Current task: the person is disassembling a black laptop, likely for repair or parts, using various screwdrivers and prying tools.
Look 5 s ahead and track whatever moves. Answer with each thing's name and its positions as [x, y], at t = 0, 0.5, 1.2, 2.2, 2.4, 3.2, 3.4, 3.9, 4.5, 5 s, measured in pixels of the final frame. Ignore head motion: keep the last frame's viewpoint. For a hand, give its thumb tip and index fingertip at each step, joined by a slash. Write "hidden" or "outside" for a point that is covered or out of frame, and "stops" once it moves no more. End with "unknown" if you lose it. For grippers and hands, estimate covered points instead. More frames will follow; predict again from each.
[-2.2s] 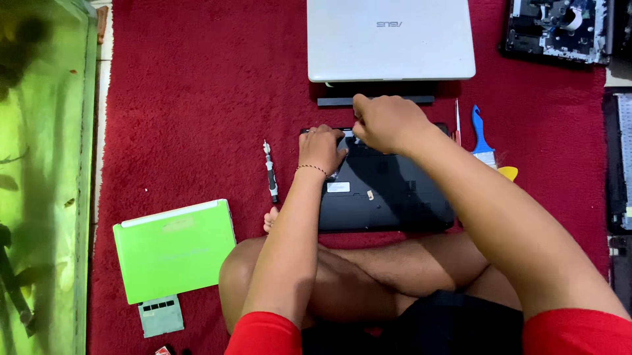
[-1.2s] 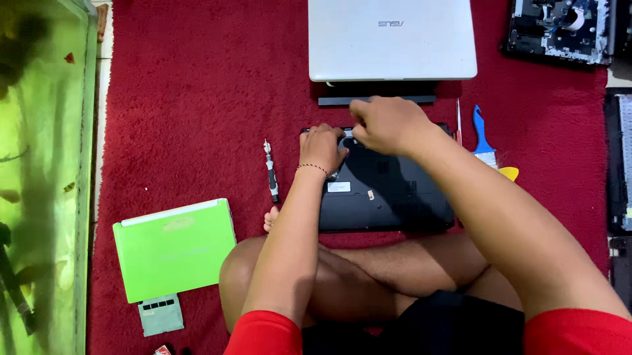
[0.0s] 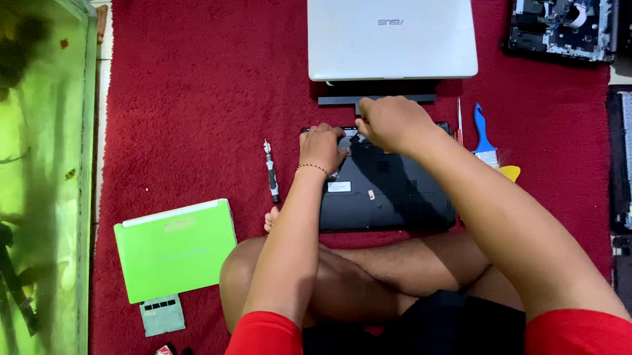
right hand: [363, 115]/[369, 122] [355, 127]/[353, 122] [359, 130]/[346, 113] [357, 135]/[353, 112] [358, 129]/[359, 118] [373, 126]/[378, 120] [370, 127]/[373, 122] [366, 125]/[372, 122] stops

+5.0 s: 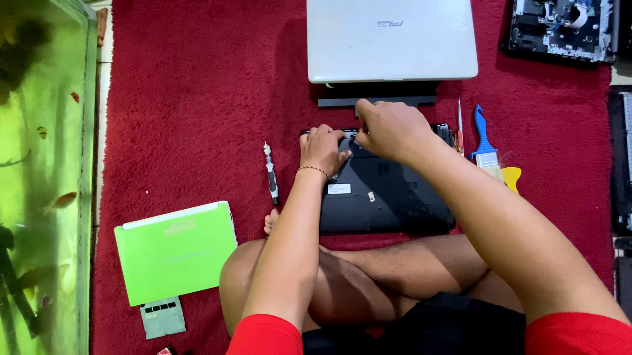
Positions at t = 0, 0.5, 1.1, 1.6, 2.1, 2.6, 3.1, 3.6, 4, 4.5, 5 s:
screwdriver with thick orange-red handle: [357, 135] [369, 130] [433, 181] [451, 176] [495, 169] [507, 180] [495, 190] [463, 191] [469, 198] [461, 198] [472, 199]
left hand: [346, 153]/[344, 138] [347, 153]/[345, 138] [397, 172]/[399, 160] [413, 173]/[421, 166] [450, 163]/[452, 148] [463, 155]/[471, 146] [450, 145]/[465, 141] [432, 155]/[441, 156] [437, 163]/[447, 161] [437, 161]/[442, 168] [449, 160]/[451, 170]
right hand: [363, 129]/[368, 125] [375, 124]/[381, 117] [411, 192]/[416, 181] [406, 179]/[408, 173] [452, 162]/[449, 162] [476, 155]/[468, 160] [482, 155]/[473, 156] [484, 162]/[477, 162] [451, 159]/[451, 157] [448, 166]/[447, 157] [450, 171]/[461, 154]

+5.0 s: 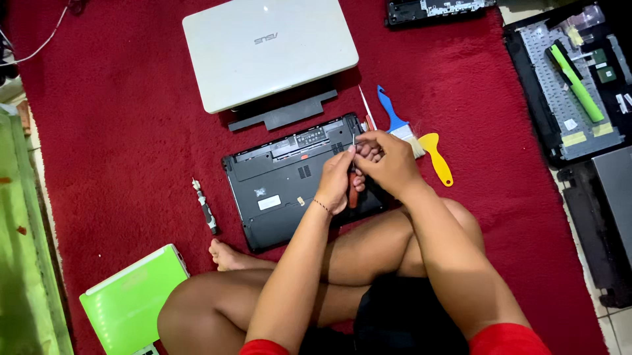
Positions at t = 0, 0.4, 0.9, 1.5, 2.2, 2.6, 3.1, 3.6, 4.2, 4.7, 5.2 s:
screwdriver with thick orange-red handle: [353, 185] [354, 185] [359, 163] [354, 191] [362, 193] [383, 157] [371, 160] [358, 163] stops
slim screwdriver with translucent red handle: [370, 122] [370, 122] [370, 122] [370, 122] [376, 131] [414, 98] [370, 126] [255, 149] [251, 151] [247, 156] [249, 156]
left hand: [354, 148]/[360, 156] [353, 151]/[366, 152] [356, 168]/[370, 168] [350, 172]/[347, 156] [363, 175]/[354, 159] [387, 146]/[371, 122] [331, 191]/[325, 186] [284, 208]/[265, 177] [294, 192]/[282, 175] [283, 183]/[282, 179] [280, 189]/[282, 182]
right hand: [354, 159]/[356, 141] [358, 150]/[360, 150] [356, 150]/[366, 158] [383, 140]/[389, 146] [374, 131]/[385, 138] [413, 106]/[433, 86] [372, 119]/[356, 119] [266, 143]/[265, 133] [259, 153]/[267, 143] [255, 152]/[263, 149] [255, 151]/[271, 144]

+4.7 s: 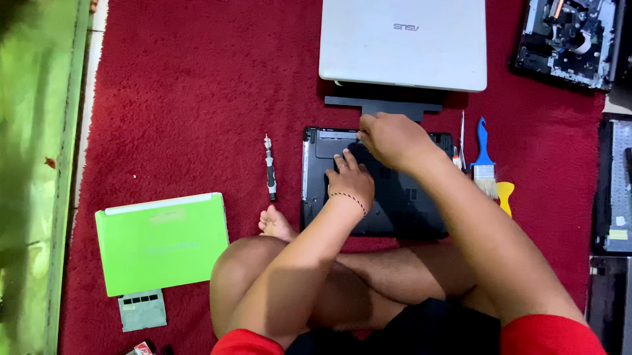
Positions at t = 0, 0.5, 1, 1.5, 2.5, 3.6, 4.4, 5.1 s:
slim screwdriver with translucent red handle: [360, 135] [363, 135] [369, 133] [369, 133] [452, 135] [454, 144] [451, 151] [448, 152]
left hand: [363, 173]/[356, 168] [361, 177]/[356, 170] [361, 178]/[356, 170] [364, 187]/[355, 164] [284, 137]/[284, 140] [376, 167]/[366, 128] [368, 178]/[364, 161] [373, 189]/[373, 159]
right hand: [362, 133]/[367, 132] [364, 132]/[376, 131] [375, 125]/[382, 131] [374, 124]/[380, 129] [455, 145]/[458, 133] [453, 145]/[457, 146] [453, 157]/[449, 154] [451, 159]/[450, 156]

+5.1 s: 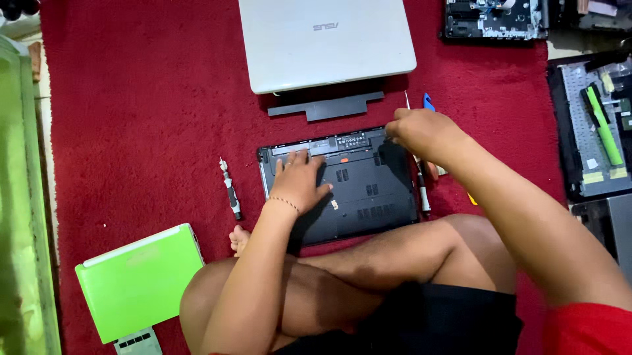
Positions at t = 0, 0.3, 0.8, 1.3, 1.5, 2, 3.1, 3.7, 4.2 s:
left hand: [330, 188]/[325, 158] [343, 215]/[343, 180] [348, 220]/[348, 189] [349, 219]/[349, 189] [350, 219]/[350, 188] [352, 220]/[352, 189] [295, 183]/[304, 171] [296, 182]/[301, 172] [302, 184]/[304, 171]
right hand: [398, 142]/[397, 139] [397, 136]/[402, 133] [398, 138]/[399, 130] [395, 141]/[392, 133] [397, 129]/[412, 130] [392, 137]/[396, 116] [395, 133]/[403, 121] [394, 128]/[406, 125] [398, 130]/[411, 130]

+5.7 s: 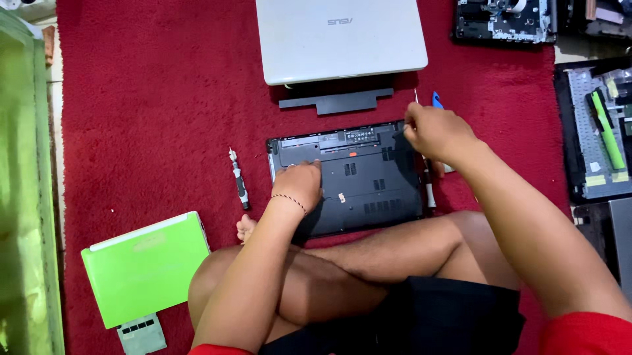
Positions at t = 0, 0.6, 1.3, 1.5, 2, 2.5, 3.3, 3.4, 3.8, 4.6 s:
slim screwdriver with translucent red handle: [406, 126] [397, 136] [428, 118] [430, 122] [428, 127] [421, 127] [427, 127] [425, 127] [423, 125] [418, 125]
left hand: [319, 186]/[317, 167] [347, 163]/[349, 150] [256, 157]/[256, 160] [252, 161]/[253, 163] [254, 165]/[245, 164] [250, 164]/[242, 166] [257, 165]/[253, 162] [254, 165]/[255, 162] [247, 155]/[249, 155] [253, 151]/[244, 136]
right hand: [409, 130]/[413, 128] [414, 134]/[407, 124] [428, 117]/[433, 114] [439, 118]/[444, 115] [433, 124]/[438, 121] [425, 125]/[437, 126] [429, 111]/[451, 114] [428, 121]/[445, 119] [432, 122]/[436, 112] [422, 123]/[425, 104]

